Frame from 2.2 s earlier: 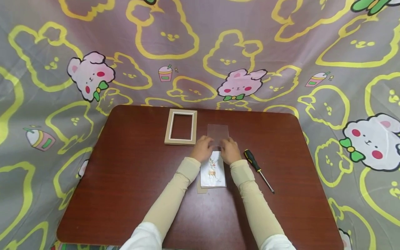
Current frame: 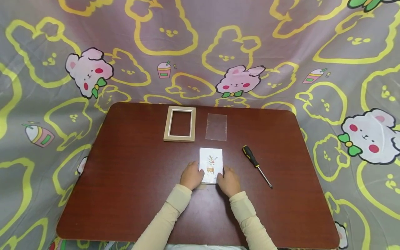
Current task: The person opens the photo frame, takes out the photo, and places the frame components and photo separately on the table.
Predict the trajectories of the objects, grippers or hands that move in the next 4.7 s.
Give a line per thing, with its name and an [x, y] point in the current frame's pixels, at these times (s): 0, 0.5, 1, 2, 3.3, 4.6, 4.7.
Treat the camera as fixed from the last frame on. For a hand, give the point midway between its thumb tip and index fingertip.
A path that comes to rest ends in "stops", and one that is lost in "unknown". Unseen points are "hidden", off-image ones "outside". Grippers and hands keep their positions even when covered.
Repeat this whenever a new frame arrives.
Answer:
white photo with flower print: [211, 165] [199, 166] [178, 174] [175, 176] [199, 175] [214, 180] [214, 180]
brown cardboard backing board: [202, 186] [196, 186] [172, 196] [166, 199] [174, 178] stops
left hand: [199, 166] [187, 167] [167, 175] [162, 177] [186, 176] [202, 178] [202, 178]
right hand: [221, 169] [209, 173] [189, 180] [185, 182] [211, 178] [226, 182] [226, 182]

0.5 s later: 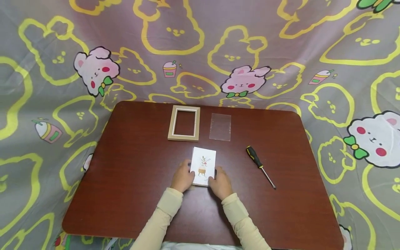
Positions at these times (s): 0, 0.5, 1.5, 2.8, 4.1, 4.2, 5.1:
white photo with flower print: [202, 166] [182, 173] [178, 175] [203, 174] [218, 180] [217, 180] [217, 176]
brown cardboard backing board: [199, 185] [175, 194] [170, 197] [178, 176] [178, 176] [178, 176] [181, 174]
left hand: [191, 166] [171, 173] [166, 176] [190, 175] [205, 178] [206, 178] [187, 174]
right hand: [212, 173] [192, 179] [188, 181] [215, 178] [229, 182] [229, 182] [214, 178]

